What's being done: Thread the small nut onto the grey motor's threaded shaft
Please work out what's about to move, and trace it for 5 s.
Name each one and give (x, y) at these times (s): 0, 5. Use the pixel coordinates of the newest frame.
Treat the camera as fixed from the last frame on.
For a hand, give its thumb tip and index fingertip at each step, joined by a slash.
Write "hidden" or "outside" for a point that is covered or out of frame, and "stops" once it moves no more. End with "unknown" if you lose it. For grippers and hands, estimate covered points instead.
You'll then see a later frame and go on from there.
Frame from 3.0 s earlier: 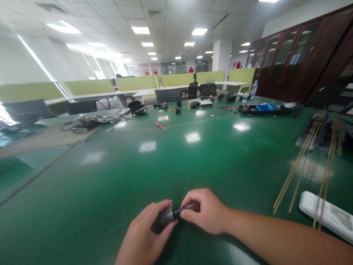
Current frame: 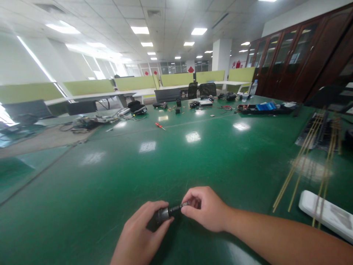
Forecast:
right hand: (183, 212)/(184, 211) (182, 251)/(173, 237)

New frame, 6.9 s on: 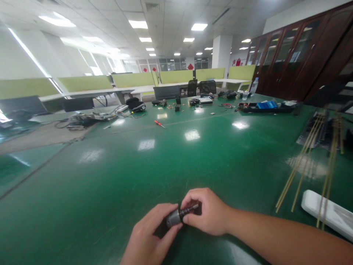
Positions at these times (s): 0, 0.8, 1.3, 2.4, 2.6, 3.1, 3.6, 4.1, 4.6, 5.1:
grey motor with black threaded shaft: (174, 217) (173, 218) (172, 219) (169, 218) (169, 218) (168, 218) (167, 218) (166, 218) (165, 217) (163, 216)
left hand: (177, 222)/(178, 211) (175, 223)/(179, 210) (174, 224)/(178, 210) (172, 223)/(174, 209) (172, 225)/(174, 211) (171, 225)/(173, 210) (170, 223)/(171, 209) (171, 222)/(172, 209) (169, 223)/(170, 208) (167, 222)/(168, 207)
right hand: (186, 221)/(182, 214) (183, 220)/(183, 217) (183, 220)/(183, 217) (182, 216)/(184, 214) (183, 216)/(184, 214) (183, 216)/(183, 213) (183, 215)/(184, 213) (182, 215)/(184, 213) (183, 214)/(185, 212) (184, 211)/(186, 211)

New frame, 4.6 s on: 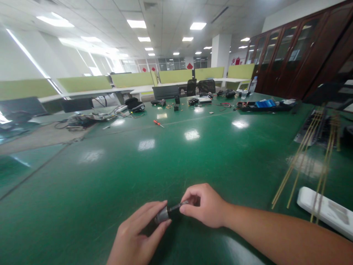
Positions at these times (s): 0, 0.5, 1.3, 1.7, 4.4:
grey motor with black threaded shaft: (163, 214) (161, 213) (159, 213) (137, 200) hidden
left hand: (167, 220)/(168, 206) (165, 219)/(166, 205) (164, 220)/(164, 205) (146, 200)/(141, 193) unknown
right hand: (180, 211)/(183, 210) (181, 208)/(184, 208) (182, 207)/(184, 207) (181, 202)/(184, 205) (182, 262)/(173, 249)

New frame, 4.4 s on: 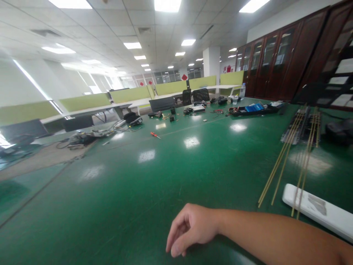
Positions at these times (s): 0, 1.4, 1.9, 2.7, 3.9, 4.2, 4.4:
grey motor with black threaded shaft: hidden (150, 219) (162, 228) stops
right hand: (174, 262)/(168, 254) (176, 224)/(170, 203) (179, 228)/(171, 212) (173, 228)/(170, 223) (173, 231)/(171, 225) stops

